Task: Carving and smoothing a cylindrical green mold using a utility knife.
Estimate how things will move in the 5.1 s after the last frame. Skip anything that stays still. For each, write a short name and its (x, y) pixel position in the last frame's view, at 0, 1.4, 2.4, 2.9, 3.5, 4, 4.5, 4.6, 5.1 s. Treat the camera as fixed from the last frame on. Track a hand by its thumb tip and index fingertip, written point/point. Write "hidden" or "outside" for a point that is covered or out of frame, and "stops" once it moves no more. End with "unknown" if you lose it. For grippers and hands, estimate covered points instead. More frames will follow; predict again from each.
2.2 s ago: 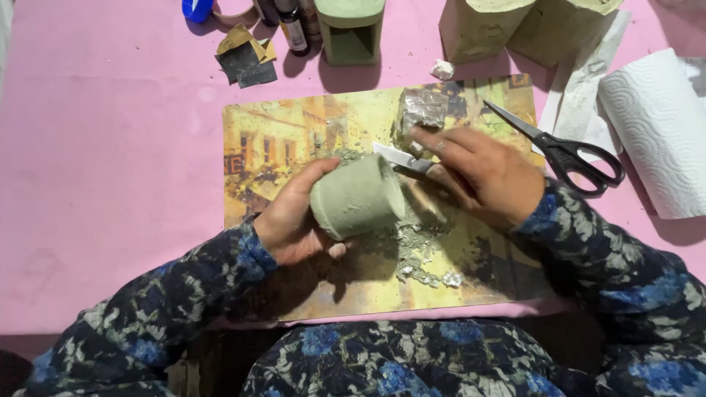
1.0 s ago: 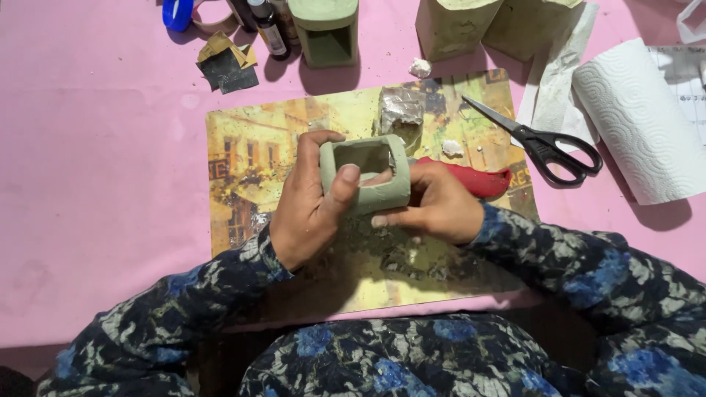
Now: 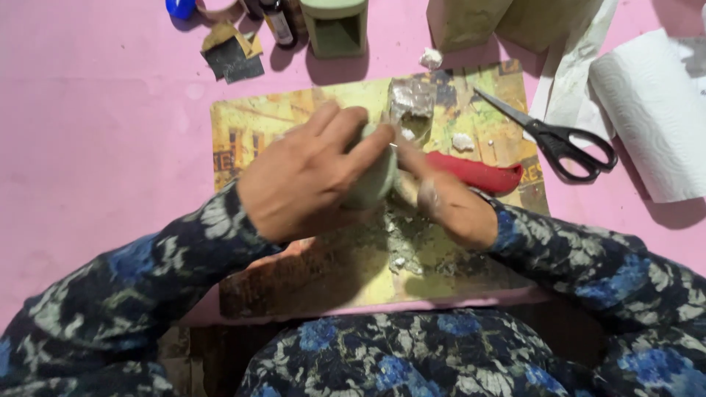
green cylindrical mold with side opening: (371, 171) (397, 149) (346, 189) (349, 198) (344, 186) (371, 211) (389, 228) (389, 225) (361, 203)
left hand: (364, 198)/(383, 120) (267, 214)/(303, 256) (342, 241)/(323, 155) (357, 247)/(329, 164) (359, 240)/(324, 160) (362, 257)/(362, 181) (379, 280)/(375, 193) (381, 279)/(377, 191) (361, 258)/(348, 174)
right hand: (426, 189)/(396, 127) (397, 182)/(391, 125) (388, 225)/(379, 177) (386, 234)/(353, 215) (383, 211)/(371, 184) (378, 212)/(373, 164) (382, 210)/(382, 186) (384, 214)/(384, 181) (417, 196)/(404, 188)

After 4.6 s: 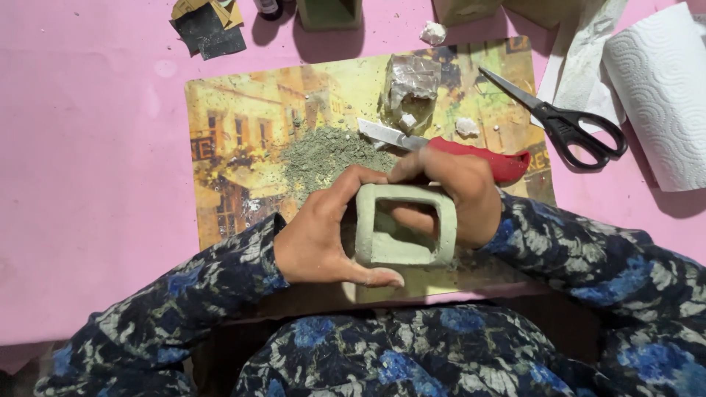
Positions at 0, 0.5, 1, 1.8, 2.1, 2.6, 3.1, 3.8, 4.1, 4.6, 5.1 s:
green cylindrical mold with side opening: (405, 225) (374, 201) (382, 208) (378, 204) (376, 200) (353, 176) (373, 203) (363, 187) (358, 183) (365, 192) (377, 207)
left hand: (395, 283)/(391, 188) (374, 260)/(359, 168) (380, 262)/(366, 170) (372, 244)/(362, 163) (368, 246)/(361, 160) (377, 239)/(328, 148) (370, 250)/(357, 158) (367, 242)/(348, 154) (363, 241)/(341, 150) (366, 236)/(346, 158) (376, 239)/(384, 175)
right hand: (398, 211)/(399, 176) (437, 195)/(422, 187) (419, 225)/(406, 228) (423, 232)/(402, 240) (421, 232)/(371, 227) (404, 221)/(382, 184) (398, 254)/(365, 233) (410, 234)/(369, 210) (417, 216)/(410, 199) (406, 201)/(374, 170) (414, 179)/(398, 172)

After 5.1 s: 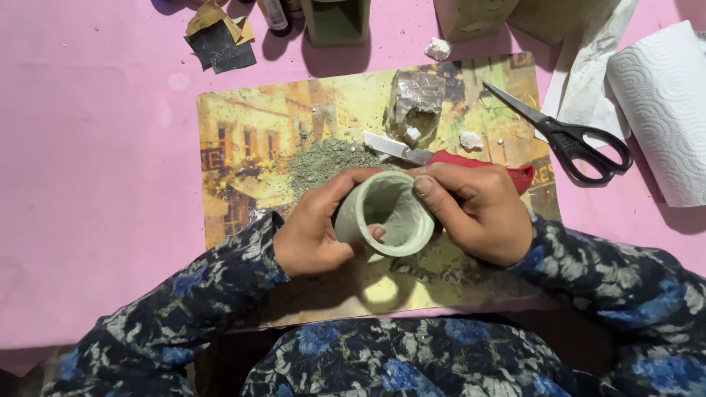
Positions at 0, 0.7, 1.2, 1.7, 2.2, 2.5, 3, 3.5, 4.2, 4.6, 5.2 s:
green cylindrical mold with side opening: (384, 214) (368, 225) (356, 221) (372, 228) (372, 229) (378, 220) (379, 221) (382, 194) (336, 192) (337, 188) (348, 199)
red-handled utility knife: (449, 161) (449, 161) (449, 161) (449, 161) (449, 161) (449, 161) (449, 161) (449, 161) (439, 167) (463, 158) (437, 191)
left hand: (382, 245)/(391, 182) (368, 230)/(372, 177) (363, 219)/(361, 175) (375, 214)/(362, 159) (356, 207)/(358, 175) (364, 214)/(359, 151) (362, 208)/(353, 160) (382, 283)/(347, 157) (310, 202)/(339, 155) (313, 179)/(339, 158) (337, 187)/(349, 175)
right hand: (421, 186)/(405, 179) (424, 193)/(406, 185) (399, 246)/(388, 190) (380, 256)/(383, 181) (373, 259)/(382, 183) (384, 249)/(392, 175) (380, 259)/(393, 178) (400, 234)/(406, 179) (434, 187)/(445, 156) (471, 175)/(473, 160) (439, 209)/(453, 193)

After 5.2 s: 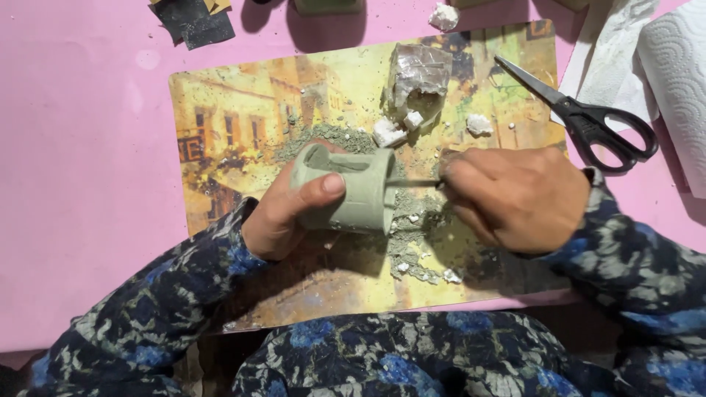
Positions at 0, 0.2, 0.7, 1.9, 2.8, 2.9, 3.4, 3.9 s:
green cylindrical mold with side opening: (345, 190) (352, 197) (356, 197) (351, 194) (348, 189) (353, 193) stops
red-handled utility knife: (443, 184) (437, 180) (435, 182) (444, 185) (438, 185) (432, 187) stops
left hand: (332, 178)/(348, 162) (345, 186)/(354, 167) (354, 191)/(358, 171) (348, 193)/(353, 165) (344, 185)/(349, 163) (344, 183)/(354, 166) (358, 198)/(358, 170) (357, 200)/(356, 167)
right hand: (447, 198)/(462, 181) (420, 194)/(457, 183) (416, 192)/(454, 195) (426, 197)/(468, 198) (421, 196)/(456, 203) (414, 197)/(444, 204) stops

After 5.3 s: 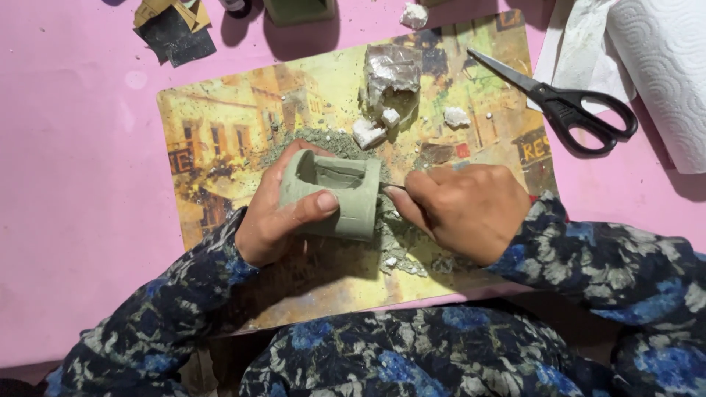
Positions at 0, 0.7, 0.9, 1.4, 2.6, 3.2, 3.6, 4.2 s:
red-handled utility knife: (403, 187) (406, 184) (395, 189) (396, 191) (391, 188) (381, 197) (380, 197) (378, 191)
left hand: (325, 197)/(332, 165) (328, 196)/(333, 165) (332, 199)/(336, 165) (325, 209)/(330, 160) (327, 215)/(325, 156) (325, 219)/(323, 155) stops
right hand: (389, 200)/(428, 200) (397, 193)/(435, 198) (393, 202)/(419, 201) (395, 198)/(426, 207) (394, 195)/(430, 208) (392, 202)/(424, 218) (390, 202)/(420, 214) (389, 197)/(426, 212)

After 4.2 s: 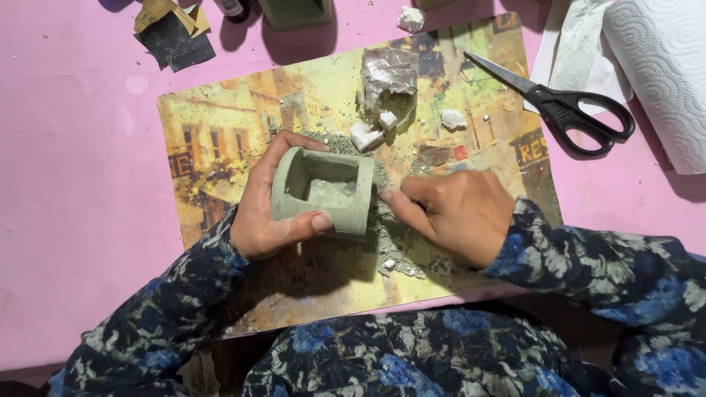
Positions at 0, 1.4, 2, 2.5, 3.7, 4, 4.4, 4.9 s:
green cylindrical mold with side opening: (323, 192) (334, 202) (336, 210) (339, 209) (319, 178) (300, 179) (311, 172) (322, 187)
red-handled utility knife: (376, 192) (371, 207) (377, 206) (376, 196) (399, 178) (412, 158) (419, 149) (415, 155)
left hand: (326, 221)/(320, 158) (335, 240)/(324, 159) (344, 257)/(328, 176) (343, 257)/(332, 180) (310, 221)/(320, 154) (306, 239)/(273, 130) (268, 193)/(301, 120) (231, 147)/(327, 143)
right hand: (387, 198)/(424, 213) (389, 209)/(411, 226) (388, 203)/(408, 201) (385, 215)/(384, 209) (404, 183)/(430, 190) (422, 162)/(450, 183) (430, 154)/(450, 170) (425, 158)/(455, 179)

